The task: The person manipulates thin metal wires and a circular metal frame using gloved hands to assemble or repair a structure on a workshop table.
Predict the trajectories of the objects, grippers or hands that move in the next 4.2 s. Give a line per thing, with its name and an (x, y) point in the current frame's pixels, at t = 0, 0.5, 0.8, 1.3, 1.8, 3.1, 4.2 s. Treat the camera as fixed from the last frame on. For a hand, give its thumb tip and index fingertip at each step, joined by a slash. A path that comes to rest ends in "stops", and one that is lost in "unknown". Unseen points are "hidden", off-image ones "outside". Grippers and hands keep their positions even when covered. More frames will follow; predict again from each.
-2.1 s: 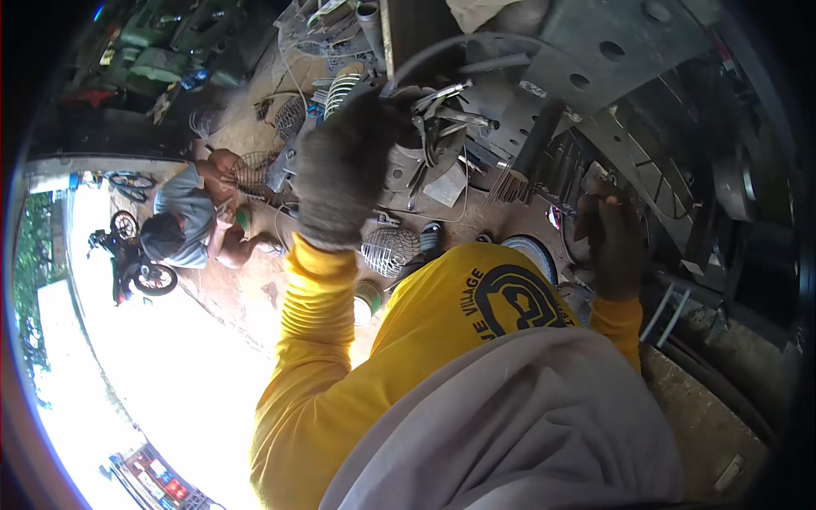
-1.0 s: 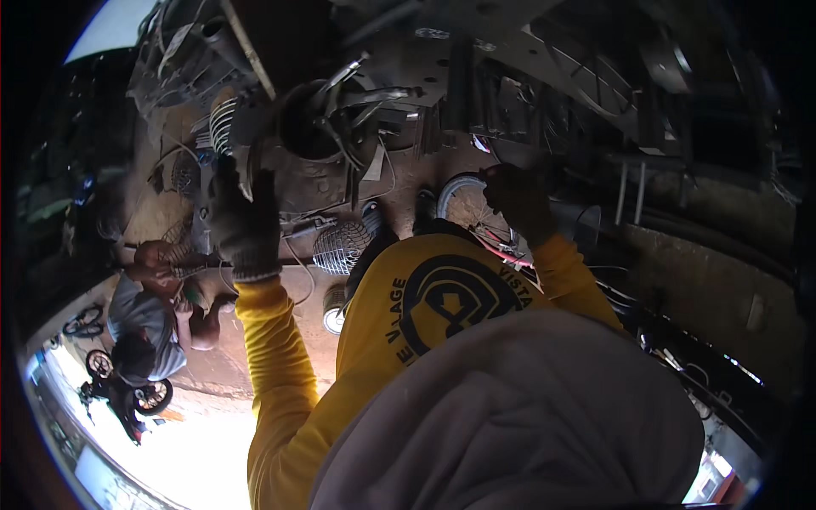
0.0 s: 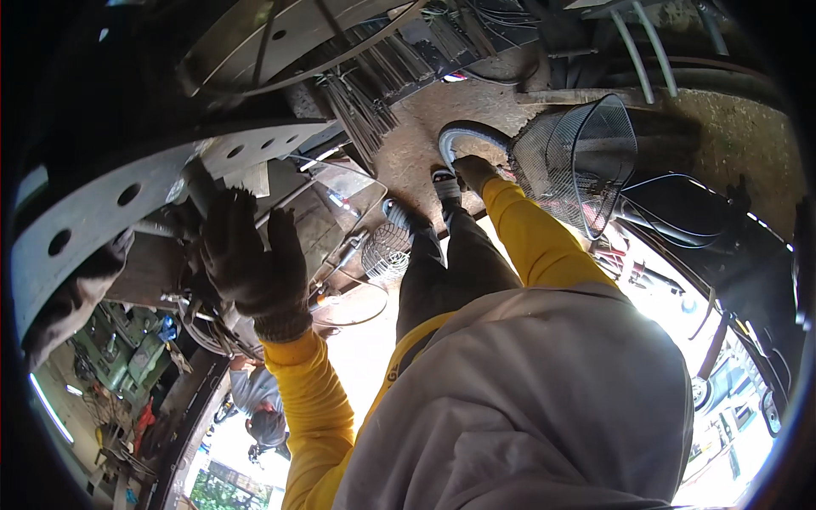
thin metal rod: hidden hidden hidden hidden (463, 52) (443, 91) (454, 136)
left hand: (276, 211)/(250, 194) (275, 220)/(251, 203) (271, 225)/(248, 206) (275, 224)/(251, 204) (278, 220)/(252, 202) (282, 222)/(261, 208) (284, 212)/(264, 197)
right hand: (449, 166)/(453, 175) (466, 76)/(470, 74) (468, 58)/(476, 50) (471, 64)/(473, 60) (475, 71)/(476, 70) (444, 98)/(449, 97) (458, 201)/(455, 204)

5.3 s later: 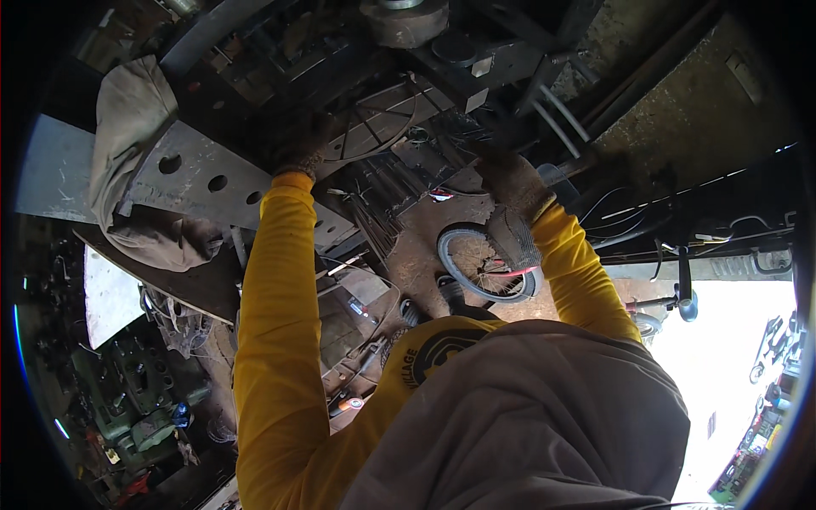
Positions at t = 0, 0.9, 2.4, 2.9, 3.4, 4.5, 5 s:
thin metal rod: (469, 163) (382, 161) (403, 139) (407, 138) (413, 127) (411, 123) (406, 147)
left hand: (329, 114)/(312, 114) (338, 111)/(323, 117) (334, 112)/(318, 111) (334, 119)/(321, 119) (337, 119)/(321, 114) (339, 124)/(325, 121) (401, 124)/(389, 117)
right hand: (476, 168)/(463, 145) (413, 171)/(395, 172) (409, 169)/(402, 149) (391, 139)/(388, 142) (402, 138)/(400, 131) (418, 117)/(391, 126) (392, 165)/(398, 150)

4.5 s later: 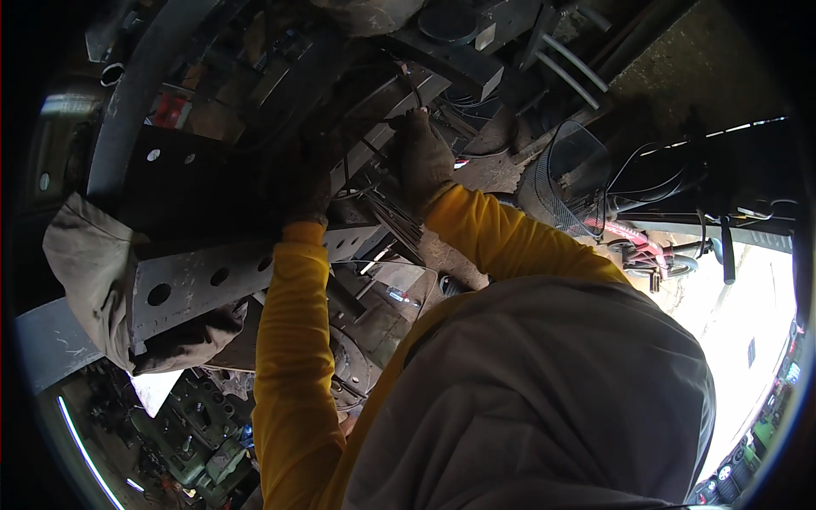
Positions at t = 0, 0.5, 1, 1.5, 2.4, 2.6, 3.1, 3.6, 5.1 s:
thin metal rod: (411, 117) (414, 153) (414, 219) (454, 145) (451, 163) (453, 163) (402, 151) (408, 130) (412, 102)
left hand: (327, 139)/(310, 137) (403, 135)/(384, 125) (416, 245)/(421, 221) (472, 196)/(454, 173) (457, 200)/(446, 191) (455, 203)/(448, 181) (396, 200)/(403, 179) (402, 182)/(398, 151) (406, 154)/(401, 131)
right hand: (418, 110)/(388, 126) (402, 177)/(404, 153) (447, 235)/(433, 213) (455, 149)/(448, 139) (451, 165)/(436, 150) (450, 110)/(425, 119) (424, 93)/(389, 111) (428, 80)/(388, 99) (406, 116)/(384, 115)

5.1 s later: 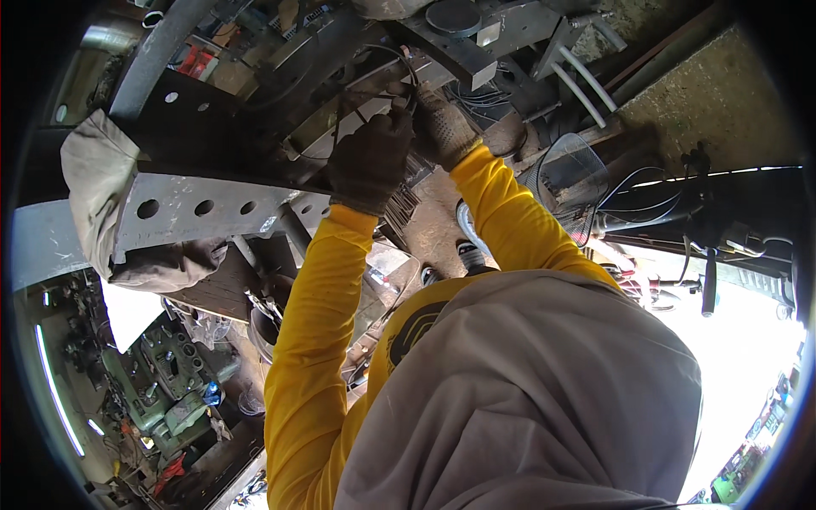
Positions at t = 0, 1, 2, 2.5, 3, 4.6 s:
thin metal rod: (413, 87) (404, 112) (401, 125) (389, 130) (397, 143) hidden
left hand: (397, 133)/(397, 111) (371, 163)/(376, 144) (401, 182)/(384, 147) (379, 163)/(381, 148) (397, 170)/(396, 156) (270, 379)/(262, 372)
right hand: (406, 100)/(387, 95) (397, 128)/(392, 130) (409, 142)/(405, 145) (395, 148)/(393, 126) (423, 136)/(411, 126) (407, 221)/(404, 219)

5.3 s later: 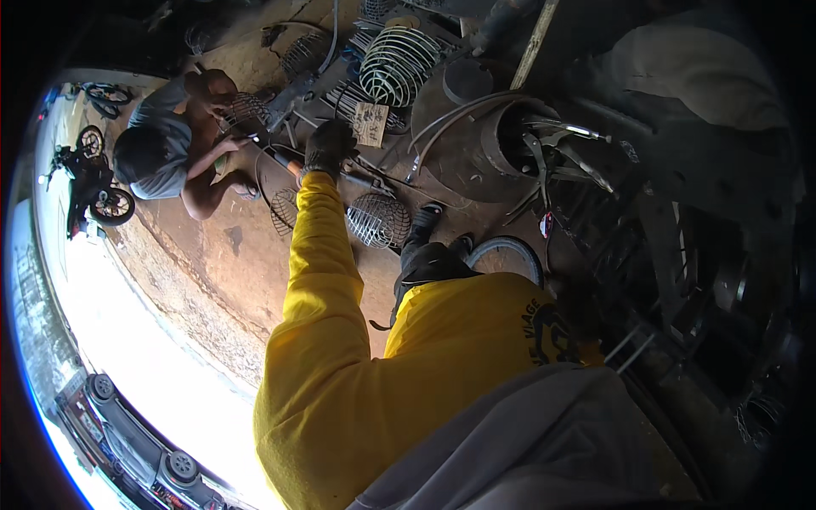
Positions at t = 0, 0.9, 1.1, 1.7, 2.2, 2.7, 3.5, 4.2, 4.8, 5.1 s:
thin straight metal rod: hidden hidden hidden hidden hidden hidden hidden (556, 214) (557, 228) (545, 239)
left hand: (356, 146)/(351, 134) (387, 123)/(379, 123) (388, 128)/(381, 126) (379, 150)/(376, 144) (378, 207)/(376, 201) (445, 257)/(451, 243) (676, 261)/(686, 268) (677, 238)/(687, 239) (686, 249)/(695, 244) (684, 255)/(693, 248)
right hand: (562, 286)/(560, 277) (553, 324)/(554, 312) (552, 315)/(551, 306) (549, 317)/(547, 308) (537, 320)/(540, 314) (510, 316)/(513, 311) (540, 251)/(530, 253) (548, 219)/(540, 219) (547, 242)/(542, 243) (533, 250)/(529, 253)

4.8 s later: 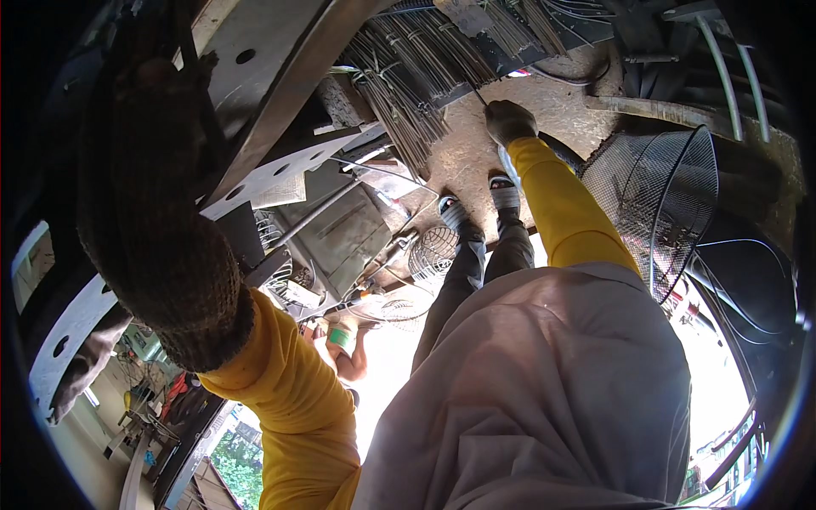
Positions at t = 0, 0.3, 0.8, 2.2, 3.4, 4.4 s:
thin straight metal rod: (472, 87) (487, 108) (474, 94) (456, 73) (467, 86) (471, 86)
left hand: (150, 106)/(146, 48) (158, 104)/(155, 43) (154, 100)/(160, 39) (176, 97)/(169, 47) (172, 85)/(158, 35) (171, 99)/(148, 52)
right hand: (488, 110)/(494, 113) (497, 136)/(506, 135) (483, 132)/(482, 125) (460, 90)/(451, 73) (468, 108)/(467, 109) (495, 91)/(505, 89)

